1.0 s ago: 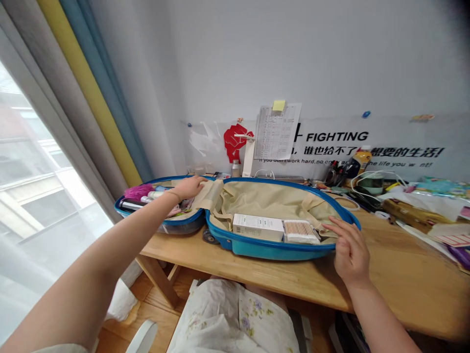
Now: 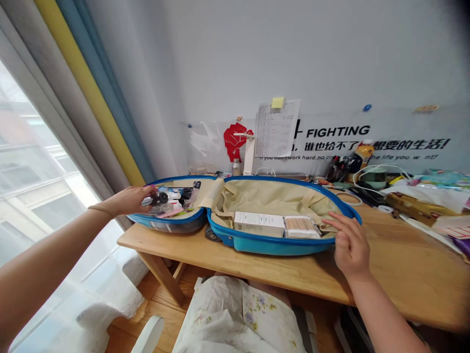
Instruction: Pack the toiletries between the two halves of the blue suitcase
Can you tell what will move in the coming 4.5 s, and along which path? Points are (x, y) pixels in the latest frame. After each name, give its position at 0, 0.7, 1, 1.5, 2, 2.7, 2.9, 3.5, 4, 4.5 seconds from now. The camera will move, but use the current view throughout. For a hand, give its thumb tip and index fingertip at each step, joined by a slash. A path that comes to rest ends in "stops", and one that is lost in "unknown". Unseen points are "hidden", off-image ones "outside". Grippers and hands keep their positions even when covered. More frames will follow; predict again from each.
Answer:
long black case: (153, 199) (270, 222) (270, 230) (270, 230) (270, 232) (259, 231) stops
clear bottle with silver cap: hidden hidden hidden hidden hidden hidden hidden (226, 182) (252, 204) (253, 207)
left hand: (155, 205)/(157, 194) (266, 230)/(269, 214) (267, 239)/(270, 223) (264, 236)/(268, 223) (262, 233)/(262, 227) (152, 204)/(161, 197) (155, 208)/(163, 200) (211, 189)/(214, 178) (249, 211)/(249, 205) (249, 213)/(248, 208)

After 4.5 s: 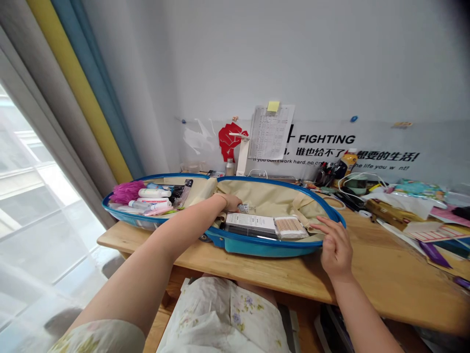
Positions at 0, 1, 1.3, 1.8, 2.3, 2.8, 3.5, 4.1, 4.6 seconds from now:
slim white bottle: hidden hidden hidden (168, 184) (249, 194) (244, 202) (244, 203) (239, 202) (239, 202)
small blue bottle: hidden hidden hidden hidden (156, 188) (156, 188) (156, 188) (163, 189) (180, 167)
left hand: (241, 214)/(240, 209) (161, 193)/(162, 185) (153, 197)/(158, 190) (159, 190)/(162, 181) (237, 201)/(241, 192) (237, 206)/(237, 200) (241, 199)/(240, 194) (162, 192)/(160, 185) (184, 172)/(181, 165)

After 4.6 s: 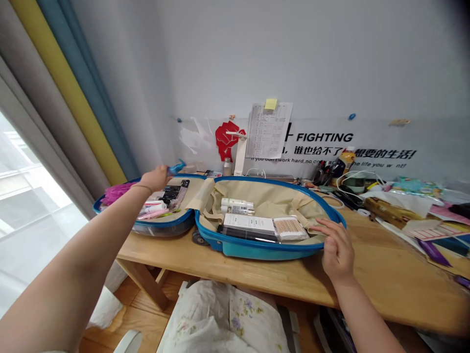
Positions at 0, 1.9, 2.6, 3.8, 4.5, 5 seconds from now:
small blue bottle: (175, 168) (272, 214) stops
toothpaste tube: hidden hidden (140, 204) (272, 194) (279, 208) (280, 207)
left hand: (180, 173)/(176, 165) (171, 184)/(168, 180) (150, 206)/(153, 201) (263, 192)/(266, 190) (279, 208)/(277, 202) (281, 209)/(281, 203)

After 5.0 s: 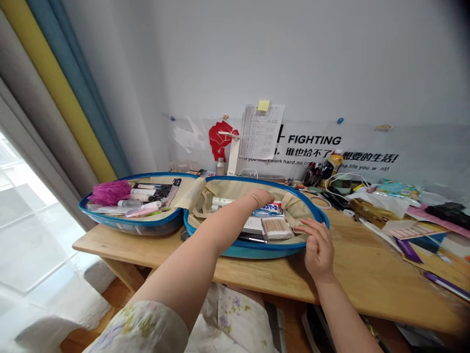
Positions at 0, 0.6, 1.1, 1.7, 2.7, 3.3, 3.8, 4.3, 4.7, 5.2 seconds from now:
pale pink tube: hidden hidden hidden (147, 181) (228, 207) (221, 209) stops
white cosmetic tube: hidden hidden hidden hidden hidden hidden (145, 202) (157, 185) (221, 187) (232, 198)
left hand: (271, 209)/(271, 203) (212, 182)/(210, 177) unknown

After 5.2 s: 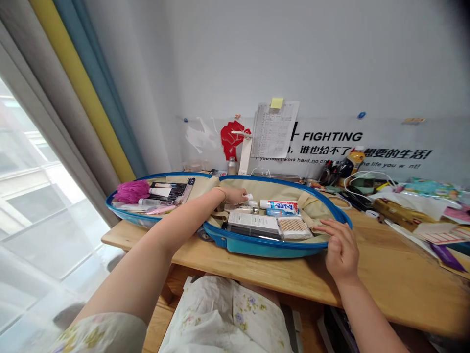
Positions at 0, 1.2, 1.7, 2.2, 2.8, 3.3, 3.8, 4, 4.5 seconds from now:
small translucent bottle: (149, 202) (149, 202) (149, 198) (210, 168) (244, 202) (239, 202) stops

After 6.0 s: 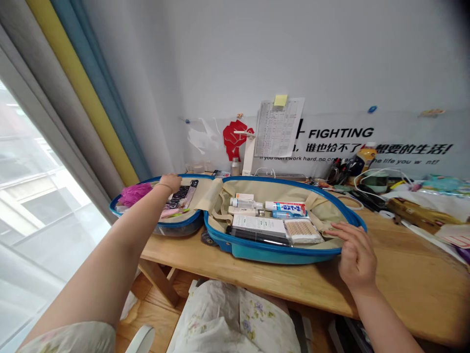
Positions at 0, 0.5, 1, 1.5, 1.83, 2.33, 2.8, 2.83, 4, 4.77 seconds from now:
flat white packet: hidden (172, 182) (250, 190) (248, 197) stops

